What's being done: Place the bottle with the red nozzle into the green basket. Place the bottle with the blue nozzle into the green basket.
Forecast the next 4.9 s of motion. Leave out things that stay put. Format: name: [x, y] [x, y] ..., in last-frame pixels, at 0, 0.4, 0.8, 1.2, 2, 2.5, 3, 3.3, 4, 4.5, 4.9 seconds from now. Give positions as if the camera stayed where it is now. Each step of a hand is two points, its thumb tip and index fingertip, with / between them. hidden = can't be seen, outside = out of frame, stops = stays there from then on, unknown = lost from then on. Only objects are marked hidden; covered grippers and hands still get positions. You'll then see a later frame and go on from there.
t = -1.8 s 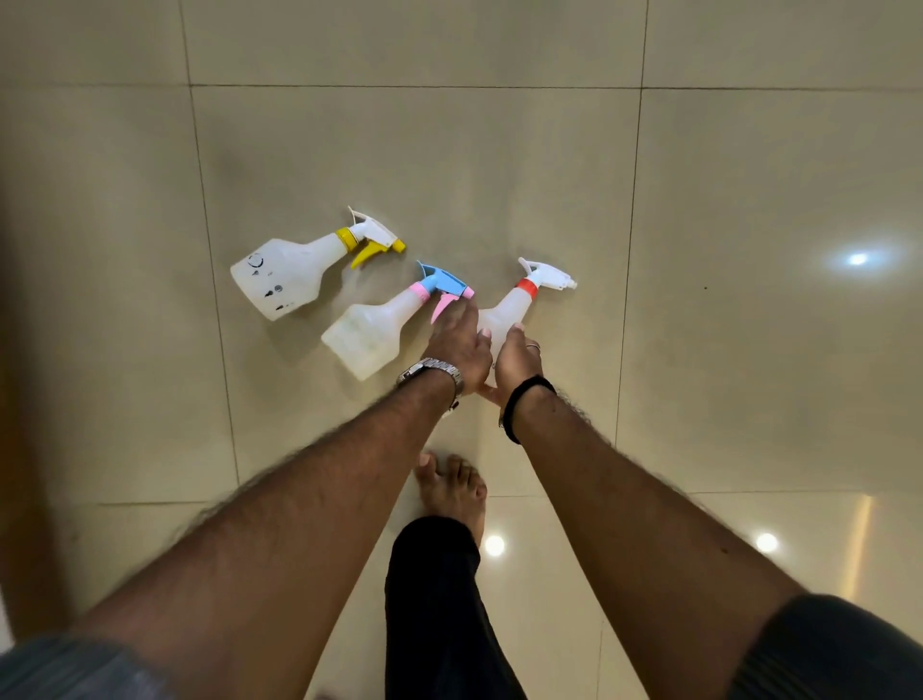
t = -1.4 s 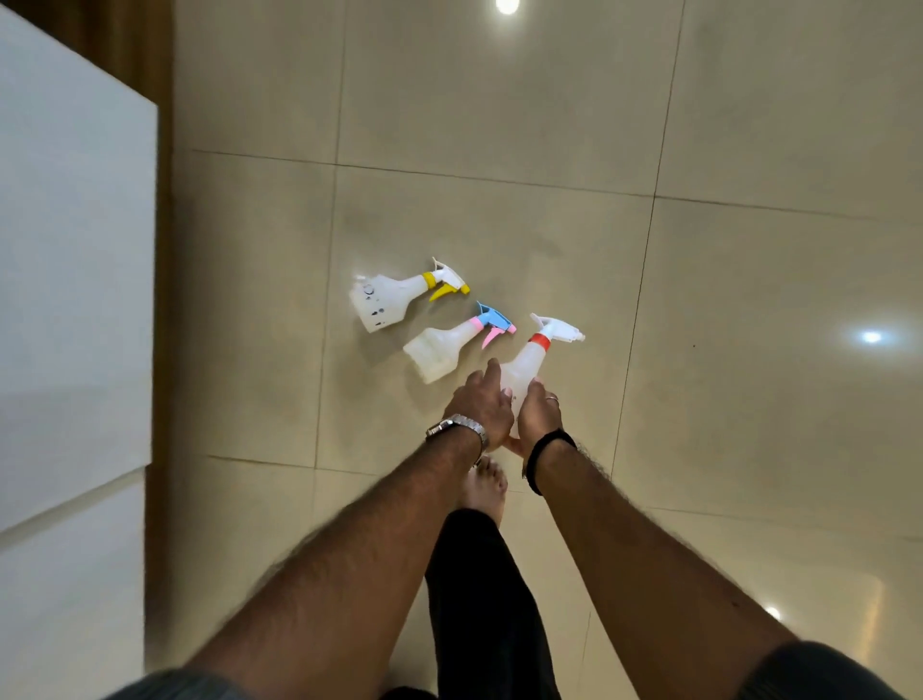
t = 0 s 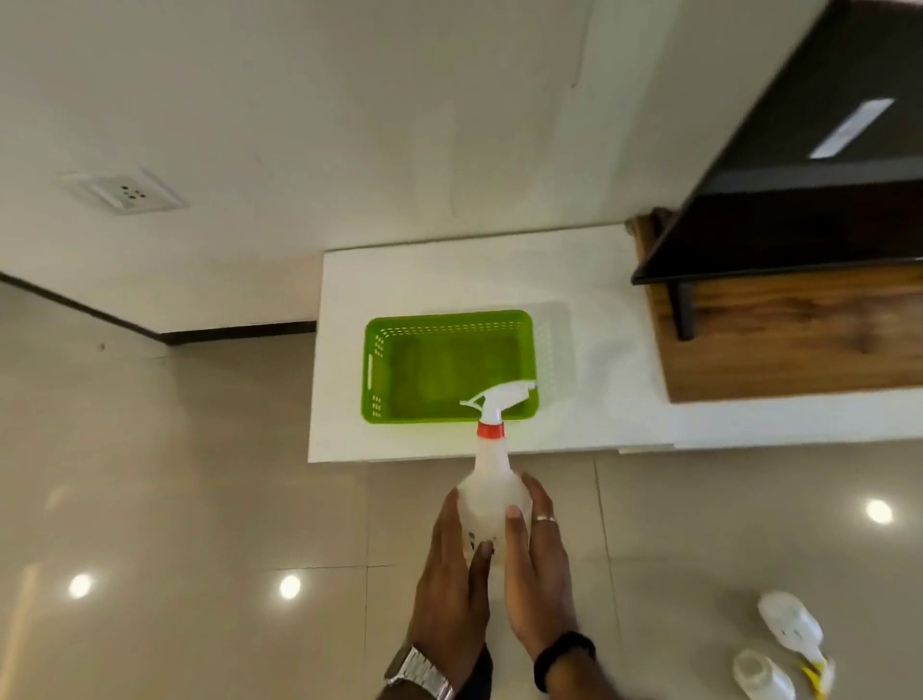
white spray bottle with red collar: [492, 483] [403, 346] [411, 340] [399, 344] [398, 363] [392, 359] stops
spray bottle with blue and pink nozzle: [764, 678] [764, 678] [764, 678] [764, 678] [764, 678] [764, 678] [764, 678] [764, 678] [775, 693] outside outside
left hand: [485, 540]/[453, 484] [398, 389]/[365, 345] [392, 373]/[379, 335] [386, 380]/[369, 342] [389, 398]/[365, 357] [460, 576]/[461, 536] [687, 672]/[687, 624] outside outside/[789, 680] outside outside
right hand: [511, 508]/[519, 473] [411, 372]/[429, 327] [413, 361]/[419, 325] [401, 357]/[412, 322] [401, 378]/[420, 341] [464, 541]/[468, 499] outside outside outside/[757, 696] outside outside

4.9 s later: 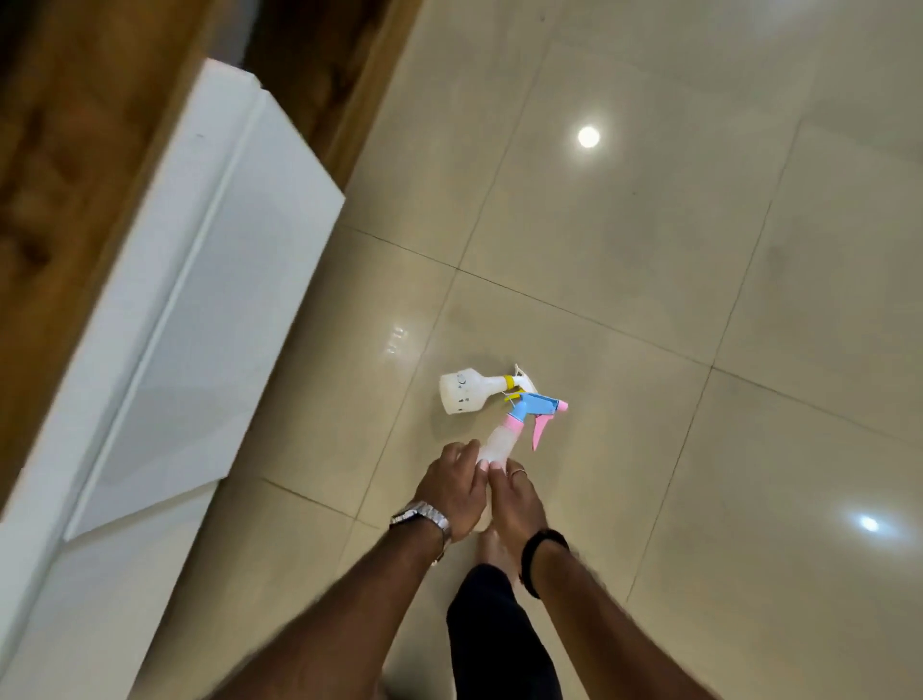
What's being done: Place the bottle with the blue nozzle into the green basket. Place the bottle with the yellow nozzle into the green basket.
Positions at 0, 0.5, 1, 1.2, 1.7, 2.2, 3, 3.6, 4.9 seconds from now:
spray bottle with blue and pink nozzle: [498, 446] [206, 510] outside outside outside outside stops
left hand: [476, 461]/[471, 440] [149, 567]/[149, 506] outside outside outside outside outside [342, 446]/[341, 409] [482, 379]/[474, 380]
right hand: [488, 464]/[476, 462] [194, 548]/[211, 494] outside outside outside outside outside/[4, 665] [418, 465]/[443, 415] [490, 389]/[473, 397]

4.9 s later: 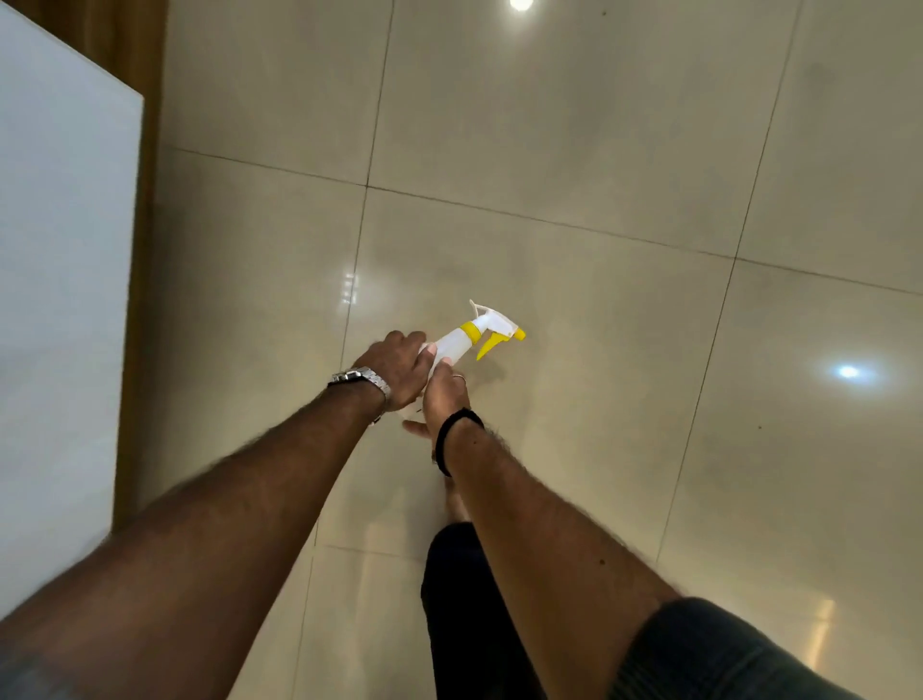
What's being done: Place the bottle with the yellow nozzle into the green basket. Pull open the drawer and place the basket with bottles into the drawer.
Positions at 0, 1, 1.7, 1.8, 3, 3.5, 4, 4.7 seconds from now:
spray bottle with yellow nozzle: [446, 351] hidden hidden hidden outside outside stops

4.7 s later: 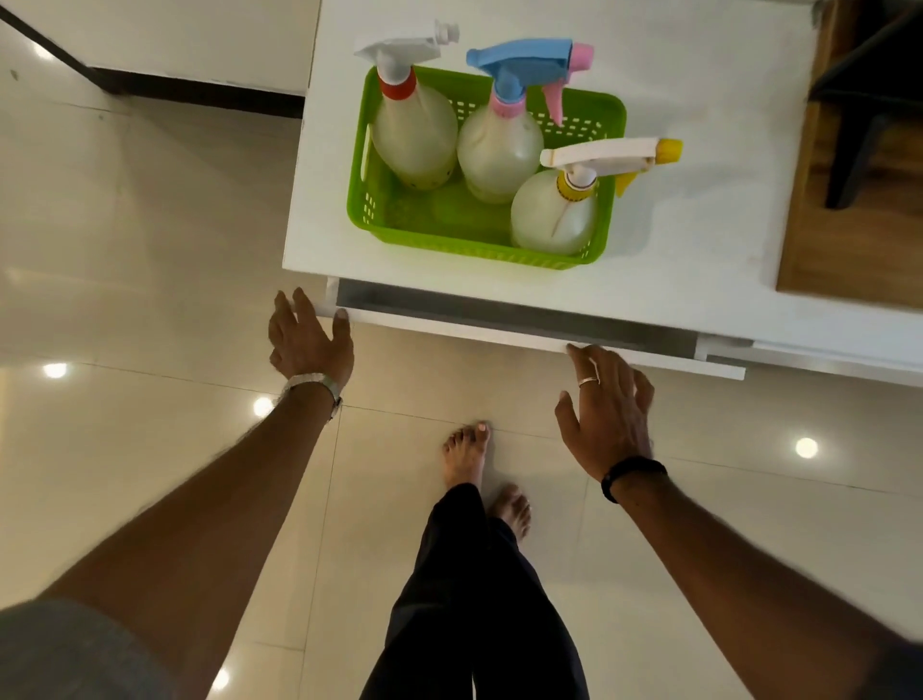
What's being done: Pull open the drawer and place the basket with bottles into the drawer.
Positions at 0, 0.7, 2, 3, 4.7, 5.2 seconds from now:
white spray bottle with red collar: [412, 126] [412, 126] [412, 126] [414, 128] [386, 413] [406, 395]
spray bottle with blue and pink nozzle: [500, 144] [500, 144] [500, 144] [500, 144] [449, 420] [457, 407]
spray bottle with yellow nozzle: [555, 209] [555, 209] [555, 209] [559, 207] [493, 466] [491, 449]
green plastic basket: [486, 169] [486, 169] [486, 169] [487, 172] [439, 440] [450, 423]
white drawer: [526, 329] [519, 352] [495, 439] [494, 431] stops
left hand: [345, 320]/[307, 297] [481, 430]/[456, 364] [414, 544]/[409, 477] [354, 157]/[378, 176] [349, 446]/[369, 445] [371, 427]/[388, 421]
right hand: [569, 396]/[583, 348] [541, 436]/[575, 369] [528, 533]/[565, 481] [606, 189]/[590, 204] [530, 479]/[517, 463] unknown

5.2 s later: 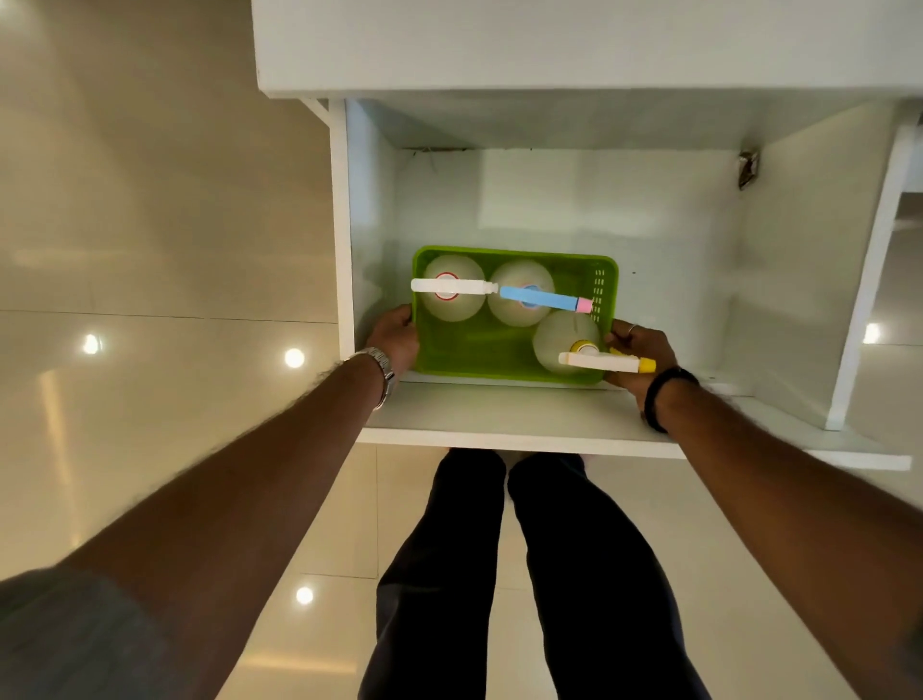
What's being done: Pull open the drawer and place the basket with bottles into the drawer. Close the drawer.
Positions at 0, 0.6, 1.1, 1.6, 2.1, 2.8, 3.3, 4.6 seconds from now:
white spray bottle with red collar: [451, 289] [437, 292] [419, 292] [419, 292] [419, 292] [417, 252] [418, 158] hidden
spray bottle with blue and pink nozzle: [521, 294] [505, 293] [487, 295] [487, 295] [487, 295] [487, 253] [493, 160] hidden
spray bottle with yellow nozzle: [568, 343] [552, 341] [535, 342] [535, 342] [535, 342] [537, 302] [545, 208] hidden
green plastic basket: [513, 316] [497, 315] [478, 319] [478, 319] [478, 319] [478, 277] [482, 187] hidden
white drawer: [598, 289] [598, 289] [598, 289] [598, 289] [598, 289] [608, 259] [618, 188] [618, 103]
left hand: [414, 333]/[433, 325] [403, 352]/[423, 350] [431, 400]/[429, 381] [488, 505]/[438, 443] [382, 456]/[426, 437] [403, 345]/[439, 351] [394, 229]/[428, 242] [369, 50]/[417, 67]

